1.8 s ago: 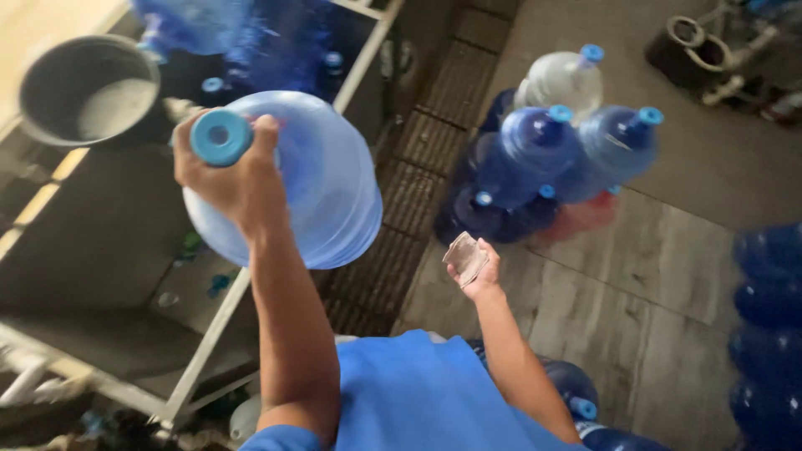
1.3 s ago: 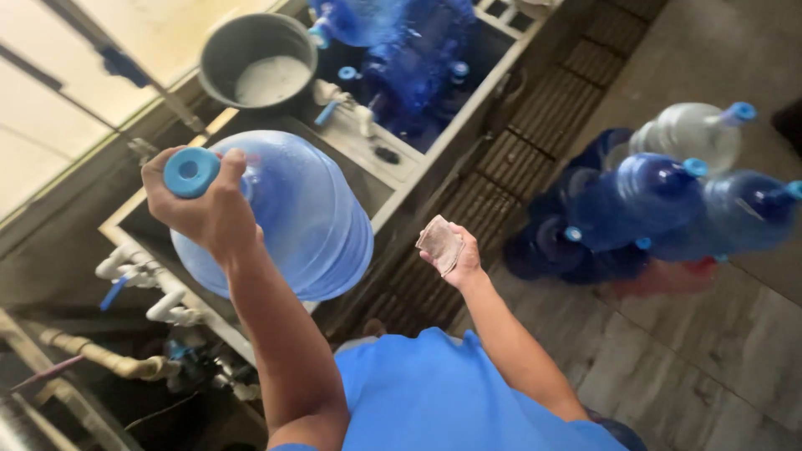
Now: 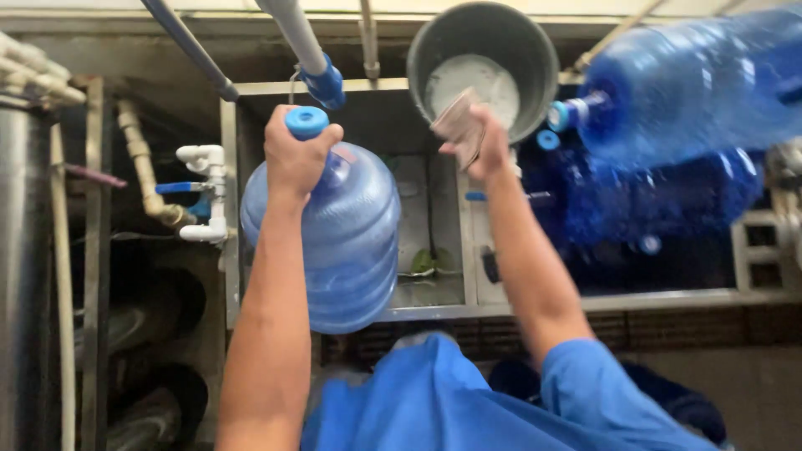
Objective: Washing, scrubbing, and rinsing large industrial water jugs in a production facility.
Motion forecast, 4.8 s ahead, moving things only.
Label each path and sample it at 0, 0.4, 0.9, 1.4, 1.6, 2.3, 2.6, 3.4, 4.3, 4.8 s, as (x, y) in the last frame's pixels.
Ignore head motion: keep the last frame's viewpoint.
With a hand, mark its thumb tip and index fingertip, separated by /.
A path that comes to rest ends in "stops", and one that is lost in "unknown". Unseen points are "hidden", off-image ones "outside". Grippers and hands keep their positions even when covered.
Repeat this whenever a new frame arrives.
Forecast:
translucent blue water jug: (326, 232) (322, 187) (311, 162) (280, 198) (270, 240) (214, 289) (235, 268) (241, 268) (222, 280) (234, 269)
round light-blue jug cap: (306, 120) (301, 113) (299, 107) (168, 175) (131, 240) (110, 295) (98, 274) (95, 268) (127, 272) (86, 280)
beige scrubbing pad: (459, 125) (463, 88) (476, 76) (440, 98) (358, 163) hidden hidden (247, 261) hidden hidden
left hand: (339, 132)/(315, 119) (336, 120)/(310, 108) (334, 115)/(308, 100) (220, 168)/(187, 161) (176, 226)/(138, 225) (154, 277)/(118, 280) (134, 254)/(102, 260) (128, 249)/(99, 253) (182, 264)/(151, 259) (126, 255)/(91, 265)
right hand: (475, 106)/(460, 102) (435, 106)/(446, 81) (457, 99)/(464, 76) (465, 76)/(453, 67) (378, 142)/(357, 127) (200, 211)/(196, 201) (183, 300)/(155, 279) (240, 275)/(241, 234) (300, 205)/(289, 189) (220, 298)/(196, 265)

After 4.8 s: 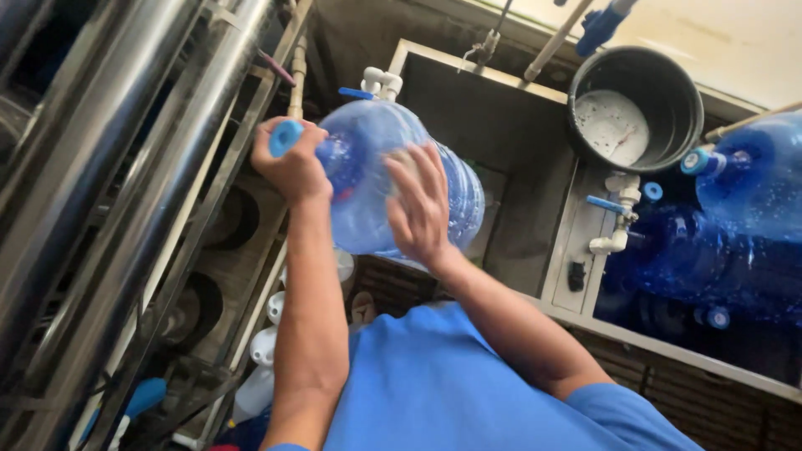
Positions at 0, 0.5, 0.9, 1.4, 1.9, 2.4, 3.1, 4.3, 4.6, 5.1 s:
translucent blue water jug: (399, 182) (395, 184) (390, 189) (401, 179) (401, 179) (408, 178) (411, 172) (426, 177) (406, 194) (381, 204)
round light-blue jug cap: (284, 137) (288, 137) (264, 142) (311, 126) (303, 127) (293, 121) (297, 120) (356, 114) (372, 176) (248, 198)
beige scrubbing pad: hidden hidden (436, 235) (445, 230) (454, 225) (463, 220) (456, 219) hidden hidden hidden
left hand: (321, 131)/(296, 126) (325, 145)/(302, 129) (296, 134)/(271, 124) (348, 139)/(333, 121) (336, 142)/(317, 117) (330, 115)/(304, 109) (329, 118)/(307, 107) (389, 116)/(373, 110) (405, 206)/(398, 178) (268, 182)/(259, 188)
right hand: (391, 200)/(386, 161) (440, 145)/(429, 141) (420, 241)/(440, 205) (439, 136)/(435, 119) (477, 180)/(471, 169) (452, 215)/(473, 186) (433, 225)/(456, 197) (398, 197)/(391, 171) (415, 123)/(403, 110) (407, 210)/(416, 191)

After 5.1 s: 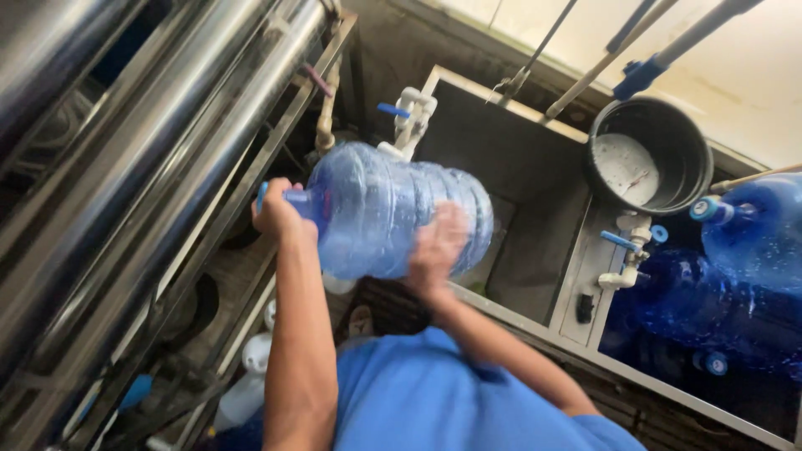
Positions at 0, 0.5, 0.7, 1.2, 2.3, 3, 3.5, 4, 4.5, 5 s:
translucent blue water jug: (395, 213) (384, 206) (380, 212) (390, 203) (377, 210) (368, 213) (367, 211) (437, 211) (605, 267) (640, 291)
round light-blue jug cap: (262, 197) (268, 192) (259, 192) (262, 187) hidden hidden hidden (317, 168) (632, 177) (654, 212)
beige scrubbing pad: hidden hidden hidden hidden (465, 207) hidden hidden (545, 250) outside outside
dark blue pipe nozzle: (637, 78) (637, 78) (637, 78) (637, 78) (637, 78) (637, 78) (637, 78) (637, 78) (637, 78) (674, 96)
left hand: (284, 182)/(273, 188) (300, 202)/(281, 178) (257, 167)/(254, 173) (283, 220)/(272, 180) (244, 179)/(247, 186) (250, 162)/(244, 169) (254, 159)/(249, 167) (338, 164)/(320, 157) (649, 193)/(654, 170) (673, 228)/(674, 203)
right hand: (424, 222)/(433, 204) (430, 165)/(424, 157) (447, 251)/(452, 238) (443, 165)/(437, 160) (460, 213)/(463, 189) (447, 195)/(454, 179) (465, 177)/(461, 174) (553, 239)/(538, 228) (763, 143)/(735, 98) (749, 80)/(739, 102)

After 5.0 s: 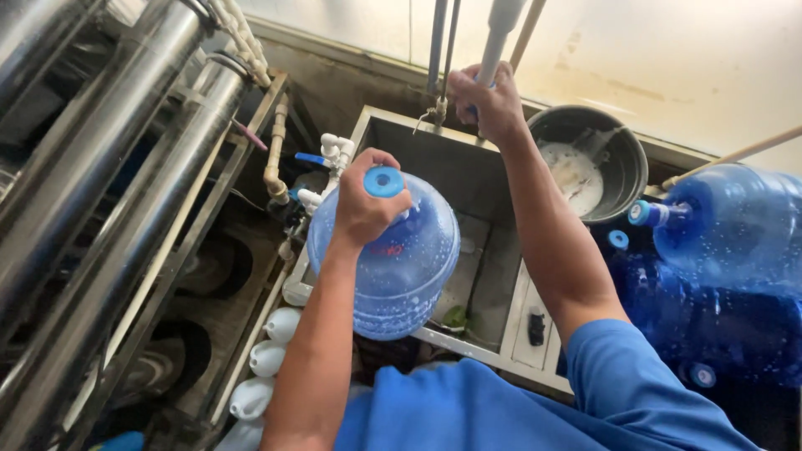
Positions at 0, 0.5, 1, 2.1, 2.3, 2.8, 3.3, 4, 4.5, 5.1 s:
translucent blue water jug: (386, 251) (372, 243) (325, 229) (342, 233) (338, 232) (341, 222) (359, 219) (358, 225) (375, 202) (408, 172)
round light-blue jug cap: (383, 182) (386, 165) (352, 146) (336, 148) (342, 153) (354, 133) (380, 125) (374, 125) (397, 103) (416, 102)
dark blue pipe nozzle: (470, 106) hidden hidden hidden hidden hidden hidden hidden (460, 254) hidden
left hand: (406, 195)/(397, 174) (401, 179)/(394, 161) (356, 156)/(346, 136) (352, 150)/(340, 137) (355, 153)/(343, 140) (365, 136)/(357, 124) (392, 136)/(390, 120) (398, 140)/(388, 130) (417, 127)/(401, 118) (436, 118)/(427, 108)
right hand: (454, 79)/(459, 97) (472, 74)/(474, 97) (445, 59)/(437, 90) (422, 62)/(403, 76) (408, 54)/(393, 79) (431, 44)/(425, 73) (426, 40)/(423, 71) (398, 76)/(410, 103) (448, 254)/(457, 247) (462, 224)/(463, 223)

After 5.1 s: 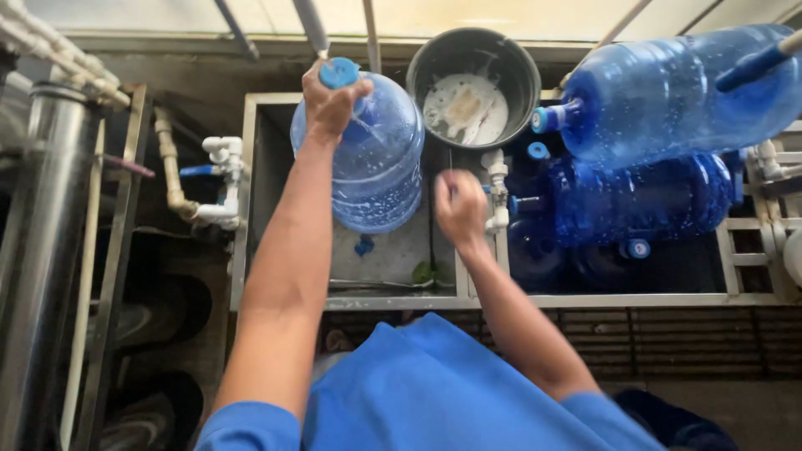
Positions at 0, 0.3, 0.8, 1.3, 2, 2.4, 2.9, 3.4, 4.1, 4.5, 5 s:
translucent blue water jug: (363, 153) (362, 155) (342, 150) (326, 158) (339, 152) (258, 166) (336, 136) (343, 247) (337, 195) (356, 176) (358, 176)
round light-blue jug cap: (338, 73) hidden hidden hidden hidden (438, 287) stops
blue valve lever: (197, 170) (197, 170) (197, 170) (197, 170) (197, 170) (197, 170) (197, 170) (197, 170) (53, 100) hidden hidden
left hand: (366, 82)/(352, 76) (356, 71)/(354, 58) (338, 87)/(325, 72) (349, 88)/(327, 72) (301, 84)/(288, 78) (141, 164)/(114, 163) (165, 196)/(185, 193) (298, 230)/(319, 249) (237, 149)/(228, 133) (232, 159)/(208, 150) (225, 151)/(221, 164)
right hand: (441, 181)/(442, 179) (327, 66)/(332, 66) (287, 48)/(298, 68) (321, 46)/(318, 62) (448, 268)/(460, 272) (400, 249)/(399, 251) (411, 157)/(406, 152) (357, 235)/(383, 213) (337, 206)/(328, 188) (351, 166)/(355, 142) (354, 153)/(356, 139)

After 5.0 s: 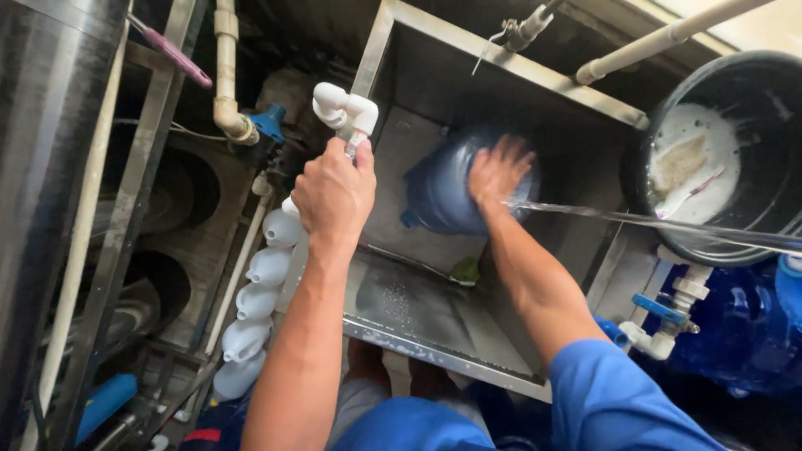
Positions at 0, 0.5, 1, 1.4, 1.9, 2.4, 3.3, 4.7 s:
translucent blue water jug: (470, 184) (473, 193) (472, 193) (463, 181) (440, 173) (422, 229) (479, 377) (503, 369)
left hand: (365, 149)/(347, 159) (357, 151)/(341, 162) (353, 148)/(339, 161) (357, 148)/(342, 158) (295, 43)/(303, 52) (415, 232)/(384, 196) (438, 376)/(415, 310) (362, 306)/(378, 304)
right hand: (476, 155)/(483, 137) (469, 199)/(492, 181) (479, 189)/(504, 186) (443, 211)/(466, 190) (481, 157)/(492, 156) (441, 254)/(462, 255) (529, 396)/(544, 393) outside

